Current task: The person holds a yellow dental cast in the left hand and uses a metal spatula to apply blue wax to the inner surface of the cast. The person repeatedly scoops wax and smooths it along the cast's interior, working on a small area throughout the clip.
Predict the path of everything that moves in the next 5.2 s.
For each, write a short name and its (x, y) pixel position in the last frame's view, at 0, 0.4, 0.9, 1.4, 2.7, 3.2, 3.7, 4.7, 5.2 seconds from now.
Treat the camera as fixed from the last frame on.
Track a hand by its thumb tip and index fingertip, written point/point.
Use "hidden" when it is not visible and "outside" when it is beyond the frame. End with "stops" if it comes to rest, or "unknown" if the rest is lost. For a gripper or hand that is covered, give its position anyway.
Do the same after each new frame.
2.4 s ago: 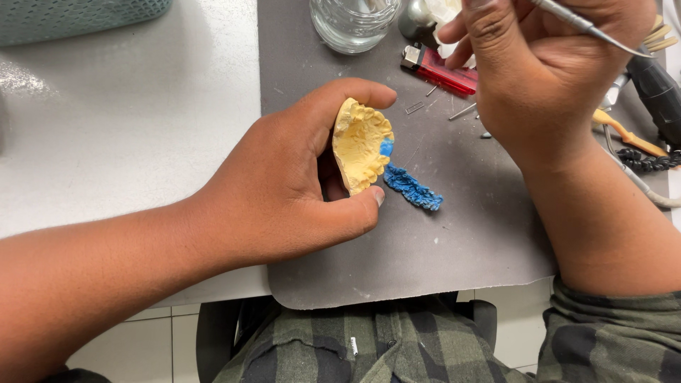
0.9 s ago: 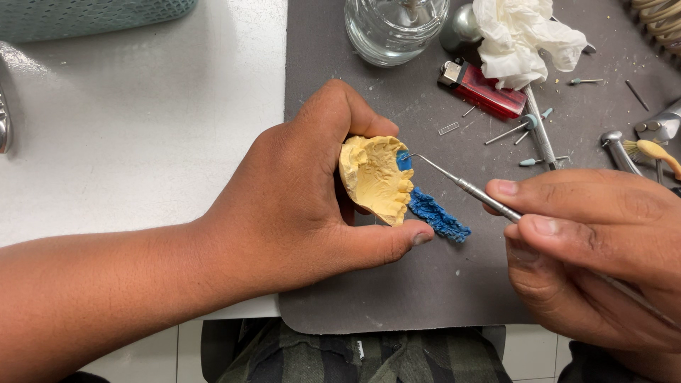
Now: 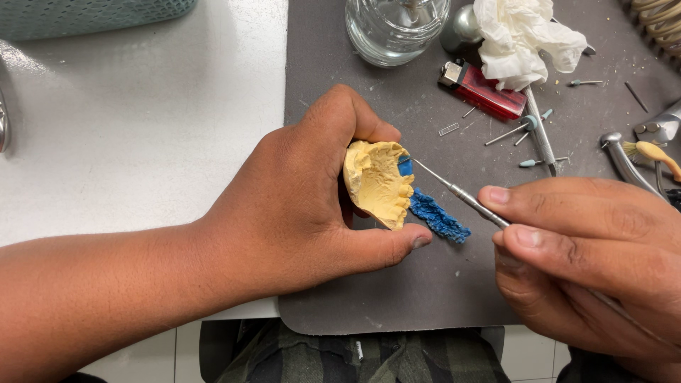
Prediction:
yellow dental cast: (378, 182) (378, 182) (378, 181) (377, 181) (360, 174) (367, 189) (380, 218) (386, 180) (379, 173)
metal wax spatula: (545, 252) (543, 254) (545, 260) (550, 257) (597, 264) (599, 247) (610, 215) (573, 37) (593, 42)
rough strip of blue wax: (437, 217) (437, 217) (437, 217) (437, 217) (437, 217) (429, 218) (429, 195) (428, 190) (428, 190)
right hand: (498, 243)/(518, 216) (488, 249)/(522, 220) (486, 248)/(523, 224) (498, 246)/(533, 219) (514, 245)/(522, 227) (508, 236)/(509, 217) (527, 213)/(528, 192) (582, 62)/(564, 47) (591, 56)/(579, 39)

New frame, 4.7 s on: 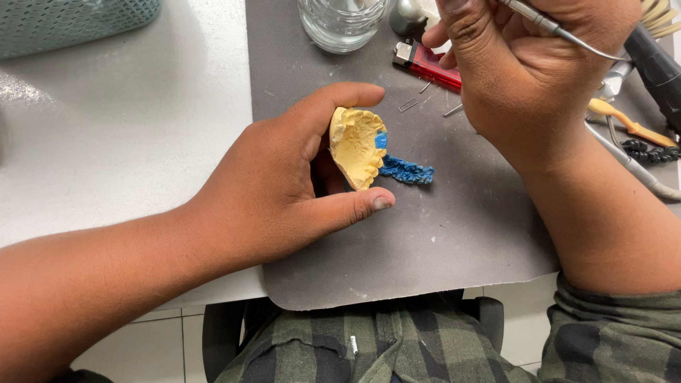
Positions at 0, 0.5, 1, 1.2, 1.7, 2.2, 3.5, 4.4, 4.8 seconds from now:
yellow dental cast: (358, 147) (349, 139) (349, 137) (346, 135) (347, 125) (347, 126) (351, 130) stops
metal wax spatula: (511, 3) (528, 4) (550, 11) (568, 28) (526, 150) (515, 157) (509, 157) (505, 167) (507, 169)
left hand: (384, 209)/(376, 99) (388, 202)/(354, 98) (389, 202)/(348, 97) (389, 197)/(342, 99) (390, 180)/(341, 89) (389, 181)/(343, 92) (387, 183)/(347, 96) stops
right hand: (522, 23)/(506, 14) (527, 16)/(517, 5) (538, 9)/outside (543, 44)/(536, 27) (492, 143)/(492, 123) (485, 158)/(491, 124) (477, 164)/(484, 124) (474, 177)/(475, 136) (476, 174)/(479, 136)

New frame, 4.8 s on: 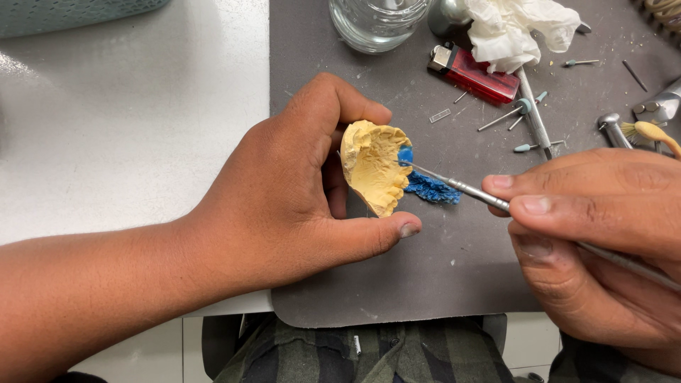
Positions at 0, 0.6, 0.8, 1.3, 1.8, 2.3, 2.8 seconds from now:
metal wax spatula: (559, 234) (565, 225) (566, 220) (571, 230) (577, 242) (546, 254) (537, 256)
left hand: (409, 233)/(376, 127) (410, 234)/(380, 125) (410, 233)/(380, 125) (410, 235)/(379, 124) (408, 227)/(376, 122) (412, 226)/(359, 127) (409, 229)/(357, 131)
right hand: (517, 229)/(529, 191) (524, 220)/(542, 186) (528, 217)/(547, 181) (531, 228)/(546, 190) (527, 232)/(553, 206) (503, 250)/(513, 214) (491, 249)/(511, 215)

